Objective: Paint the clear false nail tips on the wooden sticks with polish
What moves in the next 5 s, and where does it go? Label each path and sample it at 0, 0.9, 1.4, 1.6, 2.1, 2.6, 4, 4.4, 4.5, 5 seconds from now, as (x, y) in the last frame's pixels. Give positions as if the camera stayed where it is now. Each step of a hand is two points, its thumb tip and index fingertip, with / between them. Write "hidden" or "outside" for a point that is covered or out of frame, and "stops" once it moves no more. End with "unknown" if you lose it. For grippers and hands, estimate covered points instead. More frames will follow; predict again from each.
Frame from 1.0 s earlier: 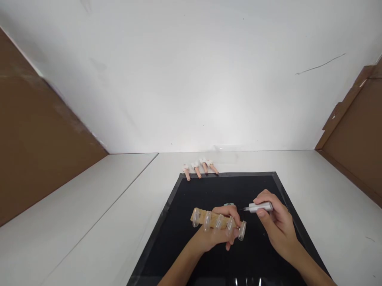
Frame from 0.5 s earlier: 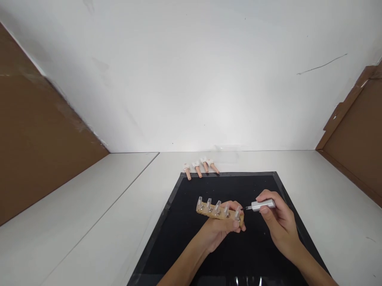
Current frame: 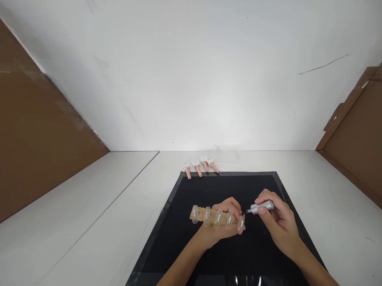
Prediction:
silver polish brush cap: (261, 207) (259, 217) (260, 211) (259, 217) (257, 220) (259, 212) (261, 215) (261, 212) (265, 213) (259, 223)
right hand: (258, 206)/(254, 208) (258, 216)/(253, 218) (259, 213)/(253, 214) (258, 218)/(251, 219) (255, 220)/(249, 222) (258, 211)/(252, 213) (257, 214)/(255, 220) (256, 210)/(255, 218) (260, 210)/(257, 215) (250, 218)/(255, 230)

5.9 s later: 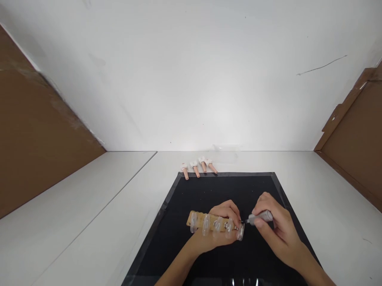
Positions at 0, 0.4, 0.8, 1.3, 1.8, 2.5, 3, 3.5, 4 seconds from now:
wooden stick with clear nail tips: (215, 224) (214, 222) (212, 219) stops
silver polish brush cap: (260, 218) (261, 219) (259, 223) (253, 221) (259, 219) (260, 217) (253, 231) (256, 217) (261, 215)
left hand: (241, 236)/(238, 232) (242, 239)/(236, 230) (242, 239)/(234, 233) (241, 235)/(232, 232) (240, 233)/(233, 230) (239, 236)/(232, 231) (233, 235)/(229, 230) (232, 240)/(228, 233) (232, 242)/(228, 234)
right hand: (253, 214)/(254, 223) (257, 219)/(252, 223) (257, 224)/(249, 225) (253, 222)/(248, 223) (256, 224)/(250, 223) (257, 220)/(250, 219) (253, 239)/(244, 232) (255, 220)/(248, 218) (261, 218)/(252, 217)

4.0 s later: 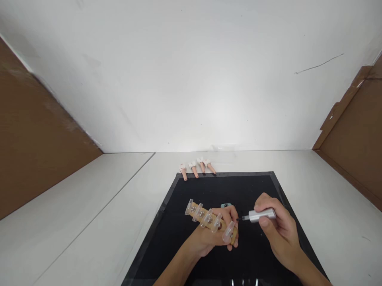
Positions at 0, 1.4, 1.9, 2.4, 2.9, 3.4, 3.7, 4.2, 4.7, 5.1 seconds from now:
wooden stick with clear nail tips: (210, 220) (209, 217) (212, 216) (220, 212) (227, 222) (232, 225) (233, 225) (234, 227) stops
silver polish brush cap: (261, 214) (253, 193) (245, 197) (254, 192) (278, 183) (252, 222) (253, 223) (256, 220) (256, 218) (250, 216)
left hand: (231, 242)/(227, 235) (238, 223)/(233, 214) (241, 221)/(234, 215) (230, 217)/(225, 209) (233, 228)/(230, 225) (239, 232)/(236, 229) (240, 232)/(236, 231) (242, 234)/(237, 233) stops
right hand: (261, 218)/(252, 217) (249, 199)/(244, 193) (238, 219)/(238, 199) (242, 211)/(248, 193) (273, 187)/(272, 179) (250, 225)/(240, 226) (251, 226)/(243, 226) (247, 222)/(244, 222) (247, 223)/(243, 223) (244, 214)/(243, 217)

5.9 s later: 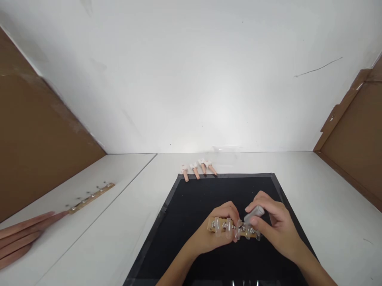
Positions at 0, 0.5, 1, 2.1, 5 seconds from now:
wooden stick with clear nail tips: (234, 229) (214, 205) (206, 200) (213, 224) hidden
silver polish brush cap: (254, 214) (254, 191) (238, 202) hidden (226, 206)
left hand: (241, 235)/(238, 233) (220, 202)/(217, 199) (213, 199)/(206, 184) (223, 237)/(218, 217) unknown
right hand: (247, 211)/(245, 213) (252, 190)/(248, 190) (235, 205)/(230, 205) (234, 218)/(227, 205) (171, 261)/(170, 252)

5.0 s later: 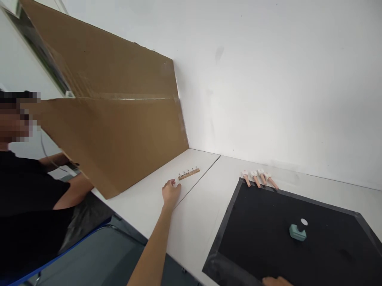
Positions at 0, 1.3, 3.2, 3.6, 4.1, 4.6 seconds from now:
wooden stick with clear nail tips: (189, 174) (301, 245) (331, 257) stops
white square polish bottle: (261, 173) (261, 173) (261, 170) (267, 171) (299, 230) (293, 234)
pink polish brush cap: (264, 180) (264, 180) (266, 177) (279, 178) (322, 234) (314, 239)
right hand: (273, 244)/(271, 236) (324, 241)/(313, 219) (363, 191)/(366, 187) (381, 197)/(372, 190) (378, 208)/(369, 227) (354, 213)/(350, 228)

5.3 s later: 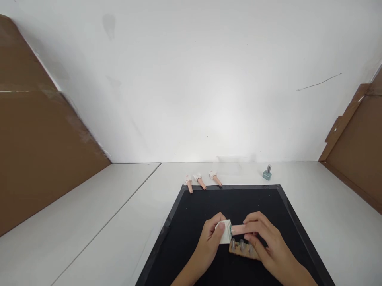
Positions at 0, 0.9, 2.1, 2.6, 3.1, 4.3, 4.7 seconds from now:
white square polish bottle: (224, 232) (222, 232) (215, 232) (218, 230) (218, 232) (214, 223) (216, 224)
pink polish brush cap: (241, 230) (246, 230) (259, 240) (264, 253) (256, 241) (253, 230) (253, 229)
left hand: (226, 219)/(222, 233) (219, 217)/(220, 233) (207, 232)/(216, 235) (214, 234)/(215, 232) (213, 229)/(220, 233) (204, 207)/(224, 220) (207, 211)/(225, 220)
right hand: (248, 231)/(239, 231) (261, 230)/(253, 237) (273, 238)/(268, 253) (278, 247)/(274, 270) (274, 240)/(264, 256) (267, 235)/(256, 239) (266, 234)/(256, 239)

